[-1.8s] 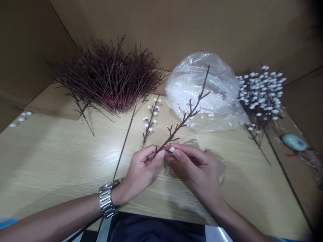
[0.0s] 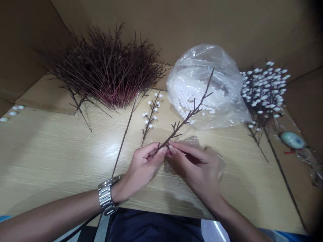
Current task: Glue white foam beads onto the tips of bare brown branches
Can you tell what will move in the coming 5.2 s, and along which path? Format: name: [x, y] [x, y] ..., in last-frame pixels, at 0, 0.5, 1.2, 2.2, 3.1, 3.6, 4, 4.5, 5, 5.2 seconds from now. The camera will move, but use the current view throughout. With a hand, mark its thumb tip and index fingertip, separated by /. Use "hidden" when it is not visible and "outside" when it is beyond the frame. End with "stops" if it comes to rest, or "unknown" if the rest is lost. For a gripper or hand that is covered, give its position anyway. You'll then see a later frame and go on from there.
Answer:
bare brown branch: [181, 126] [179, 123] [184, 126] [194, 123] [186, 121] [189, 124] [191, 126] [193, 128] [194, 131] [194, 132]
white foam bead: [171, 147] [171, 147] [173, 151] [166, 139] [163, 140] [163, 142] [164, 142] [165, 144] stops
left hand: [166, 148]/[164, 161] [166, 148]/[170, 154] [169, 153]/[172, 158] [167, 152]/[169, 157] [168, 150]/[168, 157] [169, 150]/[165, 162] [170, 151]/[162, 166] [171, 151]/[169, 164] [171, 153]/[168, 166] [172, 153]/[167, 168]
right hand: [172, 150]/[171, 143] [210, 136]/[206, 136] [202, 116]/[192, 113] [281, 97]/[264, 92] [186, 142]/[180, 136] [188, 142]/[183, 137] [190, 142]/[183, 140] [187, 145]/[183, 141] [186, 146]/[185, 141] [185, 146]/[186, 141]

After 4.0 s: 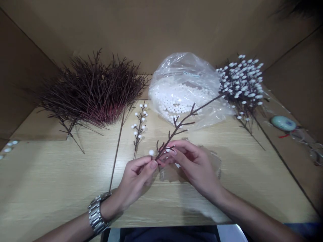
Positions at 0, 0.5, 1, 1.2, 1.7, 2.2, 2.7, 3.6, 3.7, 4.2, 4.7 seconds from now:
bare brown branch: [174, 132] [176, 134] [177, 136] [178, 137] [178, 137] [177, 135] [176, 135] [178, 136] [176, 135] [166, 131] [162, 129]
white foam bead: [151, 153] [152, 154] [153, 155] [154, 155] [154, 154] [154, 154] [154, 153] [155, 153] [153, 153] [148, 151] [146, 149]
white foam bead: [168, 150] [167, 152] [167, 153] [167, 154] [167, 153] [167, 152] [166, 152] [166, 153] [165, 152] [161, 149] [159, 147]
left hand: [156, 161]/[153, 176] [157, 161]/[160, 173] [158, 162]/[159, 176] [159, 163]/[158, 178] [159, 162]/[159, 176] [158, 161]/[157, 175] [159, 160]/[154, 177] [160, 160]/[156, 177] [159, 160]/[156, 176] [154, 158]/[158, 167] [153, 157]/[155, 166]
right hand: [171, 150]/[166, 148] [169, 153]/[165, 149] [169, 154]/[166, 149] [169, 154]/[167, 149] [169, 154]/[167, 151] [169, 153]/[167, 150] [168, 153]/[166, 150] [166, 153]/[163, 151] [167, 153]/[163, 149] [169, 153]/[174, 138] [170, 152]/[168, 142]

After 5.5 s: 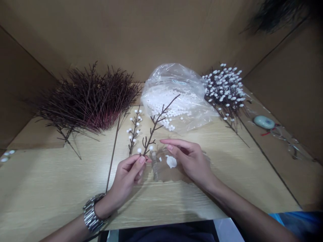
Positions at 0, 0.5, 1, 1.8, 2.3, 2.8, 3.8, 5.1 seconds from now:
bare brown branch: [152, 132] [152, 132] [151, 131] [154, 132] [155, 133] [156, 136] [172, 157] [161, 167]
white foam bead: [139, 151] [139, 150] [139, 150] [141, 151] [141, 152] [142, 153] hidden [141, 180]
white foam bead: [151, 148] [151, 147] [151, 148] [152, 148] [153, 150] [153, 151] [162, 168] hidden
left hand: [144, 157]/[149, 164] [145, 156]/[150, 163] [145, 157]/[149, 162] [148, 159]/[151, 163] [146, 160]/[151, 164] [145, 161]/[152, 167] [149, 166]/[156, 171] [150, 176]/[148, 179]
right hand: [166, 145]/[161, 142] [174, 138]/[168, 129] [207, 135]/[202, 121] unknown

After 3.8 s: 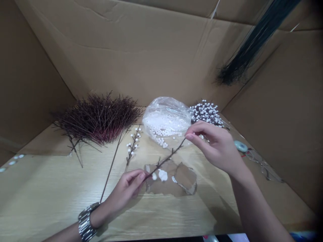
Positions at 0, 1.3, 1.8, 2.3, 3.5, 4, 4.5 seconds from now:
bare brown branch: [163, 163] [154, 166] [155, 164] [152, 162] [152, 167] stops
left hand: [144, 173]/[150, 180] [145, 179]/[144, 181] [146, 180]/[145, 180] [144, 174]/[143, 178] [144, 178]/[141, 179] stops
right hand: [186, 135]/[187, 139] [168, 135]/[170, 140] [168, 134]/[170, 139] [191, 138]/[188, 132] [150, 182]/[149, 172] stops

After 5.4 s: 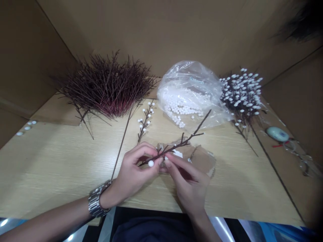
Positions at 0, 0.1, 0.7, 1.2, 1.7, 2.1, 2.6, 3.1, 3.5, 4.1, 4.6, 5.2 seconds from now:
bare brown branch: [173, 149] [171, 148] [181, 163] [191, 161] [179, 152] [167, 151] [163, 148] [170, 156] [167, 148] [166, 145] stops
white foam bead: [151, 163] [150, 162] [155, 170] [160, 164] [147, 163] [140, 165] [134, 176] [144, 177] [149, 172] [148, 168] [147, 165] [147, 164]
white foam bead: [166, 158] [167, 158] [174, 172] [178, 172] [153, 155] [143, 156] [143, 159] [152, 164] [154, 158] [154, 154] [151, 153] [151, 154]
white foam bead: hidden hidden hidden hidden hidden hidden hidden hidden hidden [178, 162] [171, 160] [169, 160]
left hand: [161, 158]/[158, 160] [161, 158]/[159, 160] [167, 169]/[164, 172] [165, 174]/[169, 163] [164, 169]/[160, 150] [155, 160]/[155, 160] [157, 170]/[146, 172] [164, 172]/[155, 173] [165, 165]/[157, 169] [166, 161]/[161, 166] [164, 158]/[161, 162] [164, 159]/[162, 163]
right hand: [166, 164]/[168, 155] [166, 165]/[169, 154] [232, 135]/[228, 134] [244, 132]/[249, 134] [247, 123]/[257, 133] unknown

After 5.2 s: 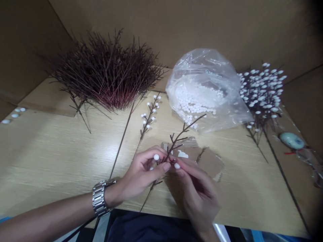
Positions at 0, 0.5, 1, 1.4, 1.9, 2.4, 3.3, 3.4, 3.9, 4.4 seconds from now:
white foam bead: hidden hidden hidden hidden hidden [183, 158] [176, 160] [176, 160] [175, 161] [174, 163]
left hand: [171, 164]/[169, 168] [170, 164]/[169, 167] [171, 165]/[169, 168] [169, 162]/[162, 169] [171, 164]/[163, 169] [170, 166]/[161, 169] [169, 164]/[163, 168] stops
right hand: [177, 171]/[178, 164] [175, 169]/[177, 162] [174, 170]/[174, 162] [217, 131]/[212, 127] [202, 118]/[199, 118] [181, 159]/[183, 153] [176, 163]/[177, 158] [176, 163]/[177, 159] [175, 165]/[179, 163] [174, 165]/[176, 162]

